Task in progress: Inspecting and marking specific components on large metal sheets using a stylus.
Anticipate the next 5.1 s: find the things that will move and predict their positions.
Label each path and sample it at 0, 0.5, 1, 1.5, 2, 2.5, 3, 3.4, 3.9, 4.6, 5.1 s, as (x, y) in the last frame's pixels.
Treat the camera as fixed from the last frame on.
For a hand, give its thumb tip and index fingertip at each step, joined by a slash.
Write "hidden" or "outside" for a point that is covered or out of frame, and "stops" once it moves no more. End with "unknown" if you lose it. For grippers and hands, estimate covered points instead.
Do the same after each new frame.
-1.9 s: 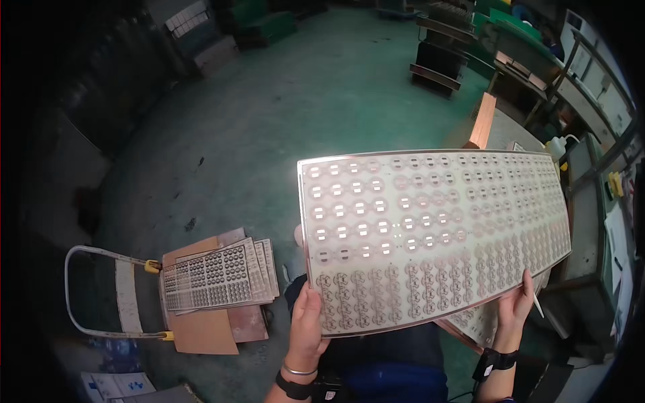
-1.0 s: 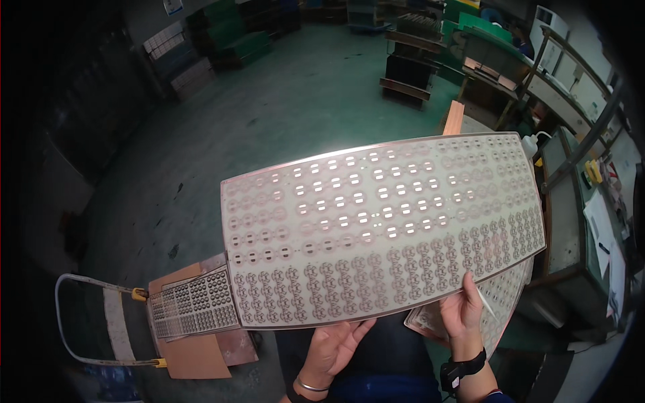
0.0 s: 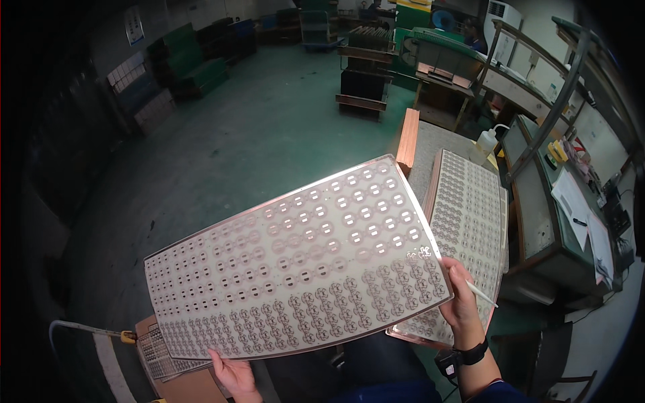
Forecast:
patterned metal sheet: (287, 267) (242, 321) (198, 340) (206, 343) stops
patterned metal sheet: (467, 227) (467, 227) (467, 227) (467, 227) (474, 232) (471, 235) (469, 240) (477, 241) (471, 250) (422, 268) (397, 278)
white stylus: (481, 294) (389, 332) (429, 289) (506, 297) (487, 318) (512, 310) (510, 307) (512, 323) (516, 316) (518, 297) (547, 290)
left hand: (207, 350)/(213, 333) (277, 356)/(259, 341) (223, 368)/(223, 367) (329, 308)/(333, 300) (395, 322)/(399, 310) (378, 307)/(380, 301) (362, 295)/(385, 302) (413, 331)/(413, 337) (380, 326)/(383, 328) (342, 342)/(339, 317) (257, 339)/(256, 328)
right hand: (454, 267)/(438, 259) (357, 332)/(345, 321) (404, 282)/(396, 273) (508, 283)/(513, 269) (487, 305)/(498, 289) (504, 295)/(503, 286) (500, 296)/(501, 287) (511, 310)/(515, 298) (500, 303)/(496, 294) (501, 276)/(494, 266) (534, 263)/(530, 250)

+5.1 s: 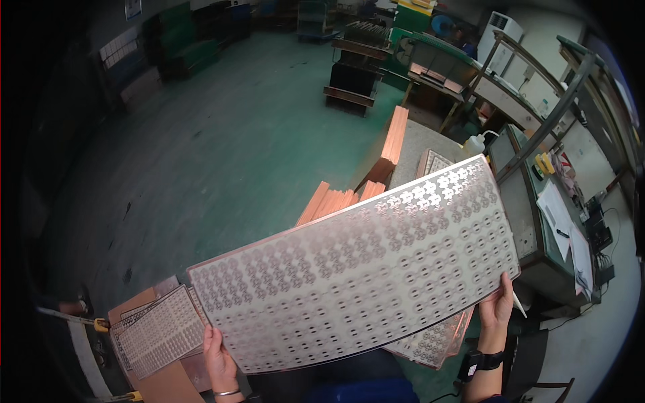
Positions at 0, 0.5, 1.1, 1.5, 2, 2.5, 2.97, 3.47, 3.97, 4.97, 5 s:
patterned metal sheet: (363, 277) (340, 282) (327, 323) (272, 287) (268, 229) (359, 236) (352, 247) (346, 256) (295, 248) (246, 283) (240, 285)
white stylus: (518, 302) (525, 293) (520, 291) hidden hidden hidden (478, 283) (475, 284) (460, 285) (425, 286) (416, 290)
left hand: (215, 329)/(214, 318) (173, 335)/(178, 324) (160, 368)/(162, 354) (193, 328)/(202, 302) (271, 347)/(260, 313) (232, 335)/(252, 310) (260, 331)/(255, 307) (229, 331)/(249, 313) (253, 335)/(253, 313) (189, 346)/(192, 327) (193, 346)/(196, 326)
right hand: (506, 274)/(503, 260) (509, 269)/(497, 254) (512, 256)/(490, 245) (429, 275)/(415, 266) (431, 278)/(413, 266) (431, 259)/(423, 243) (452, 257)/(442, 242) (452, 259)/(447, 247) (432, 262)/(422, 246) (396, 280)/(381, 267) (386, 283)/(371, 269)

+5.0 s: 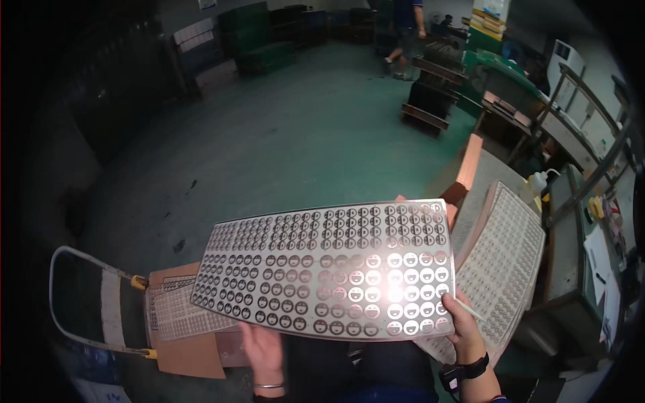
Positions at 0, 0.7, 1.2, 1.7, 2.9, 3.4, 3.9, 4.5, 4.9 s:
patterned metal sheet: (321, 272) (199, 294) (213, 302) stops
patterned metal sheet: (504, 257) (504, 257) (499, 272) (490, 275) (426, 289) (412, 287) (396, 293) (401, 336) (389, 313)
white stylus: (468, 308) (448, 316) (493, 333) (504, 356) (485, 342) (548, 330) (527, 328) (537, 323) (542, 320)
left hand: (242, 321)/(251, 304) (223, 327)/(222, 324) (328, 302)/(331, 292) (406, 325)/(408, 316) (320, 312)/(330, 304) (261, 313)/(266, 307) (227, 316)/(232, 312) (180, 312)/(184, 301) (191, 321)/(198, 305)
right hand: (445, 297)/(432, 283) (428, 303)/(422, 291) (483, 316)/(481, 306) (503, 340)/(506, 332) (478, 329)/(492, 314) (543, 301)/(541, 288) (524, 298)/(520, 287) (538, 288)/(532, 280) (540, 288)/(526, 273)

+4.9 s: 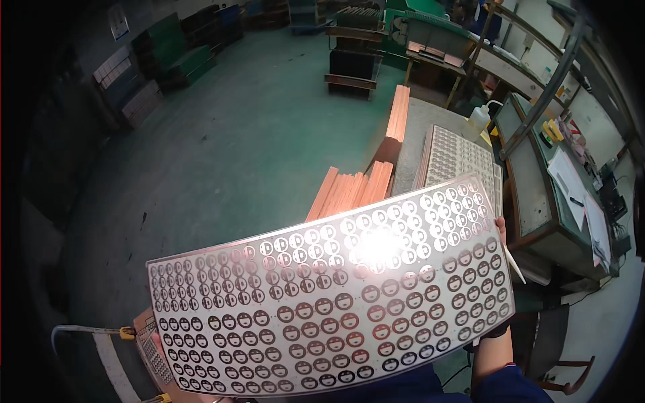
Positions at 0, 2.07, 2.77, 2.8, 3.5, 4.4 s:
patterned metal sheet: (338, 297) (276, 268) (207, 313) (206, 315) (179, 343) (179, 343)
patterned metal sheet: (462, 161) (462, 161) (462, 161) (462, 161) (462, 161) (441, 226)
white stylus: (515, 265) (486, 263) (315, 297) (310, 301) (418, 279) (464, 309)
left hand: (168, 356)/(170, 340) (232, 339)/(221, 316) (237, 354)/(225, 340) (236, 356)/(222, 343) (221, 352)/(219, 347) (367, 298)/(371, 293)
right hand: (502, 231)/(480, 217) (465, 258)/(464, 238) (290, 294)/(285, 273) (283, 297)/(279, 277) (396, 270)/(392, 259) (466, 294)/(471, 278)

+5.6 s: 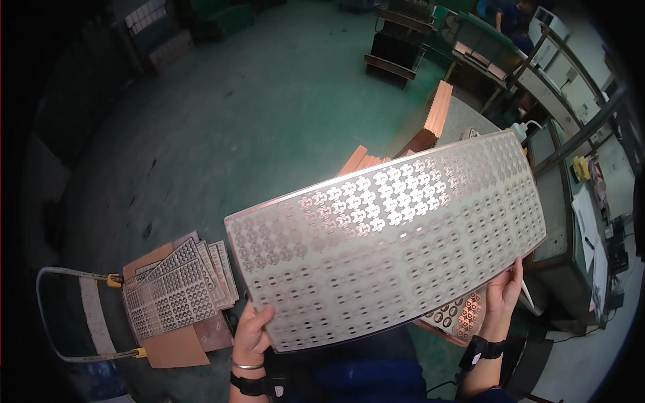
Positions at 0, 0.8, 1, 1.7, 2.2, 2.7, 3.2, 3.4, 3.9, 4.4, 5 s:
patterned metal sheet: (398, 242) (378, 256) (378, 256) (379, 292) (371, 259) (375, 252) (383, 246) (396, 235) (458, 208) (472, 214) (438, 257)
white stylus: (527, 293) (534, 284) (526, 281) hidden hidden hidden (518, 284) (520, 282) (553, 262) (560, 233) (555, 242)
left hand: (271, 308)/(270, 284) (184, 307)/(187, 297) (167, 311)/(174, 297) (177, 300)/(189, 280) (222, 299)/(229, 275) (236, 309)/(236, 281) (219, 309)/(215, 285) (217, 306)/(215, 285) (219, 307)/(213, 292) (190, 317)/(185, 303) (439, 358)/(427, 342)
right hand: (519, 259)/(515, 245) (529, 253)/(523, 240) (517, 255)/(513, 243) (519, 288)/(508, 274) (522, 252)/(504, 237) (512, 252)/(504, 240) (510, 250)/(502, 232) (508, 251)/(502, 233) (539, 234)/(533, 216) (547, 213)/(544, 208) (539, 217)/(518, 205)

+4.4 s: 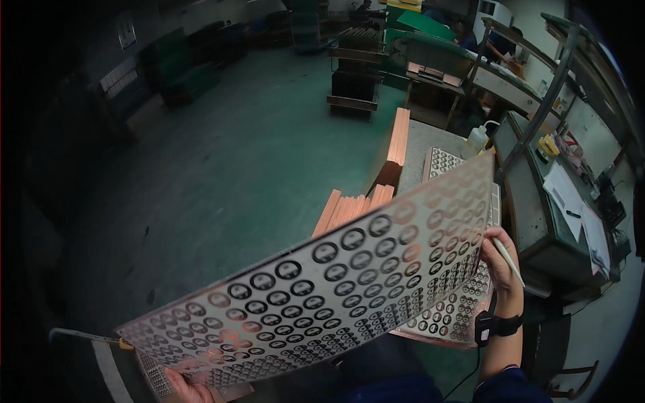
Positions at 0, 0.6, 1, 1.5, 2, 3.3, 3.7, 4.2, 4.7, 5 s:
patterned metal sheet: (338, 292) (325, 323) (309, 302) (270, 312) (224, 332) (201, 349) stops
patterned metal sheet: (453, 302) (453, 302) (453, 302) (453, 302) (453, 302) (453, 302) (452, 235) (456, 236) (443, 240) (440, 244)
white stylus: (507, 258) (497, 272) (472, 279) (454, 286) (367, 299) (453, 315) (472, 314) (473, 319) (475, 311) (471, 326)
left hand: (179, 369)/(177, 359) (399, 391)/(385, 379) (242, 382)/(228, 354) (237, 371)/(224, 350) (260, 372)/(243, 357) (347, 321)/(357, 317) (371, 317)/(380, 311) (384, 324)/(389, 312) (355, 306)/(363, 297) (319, 303)/(343, 300)
right hand: (485, 240)/(482, 236) (470, 252)/(448, 242) (446, 265)/(433, 242) (423, 279)/(414, 259) (339, 294)/(327, 285) (449, 303)/(448, 284) (473, 299)/(477, 282) (476, 307)/(482, 291) (463, 301)/(470, 288) (458, 315)/(471, 295)

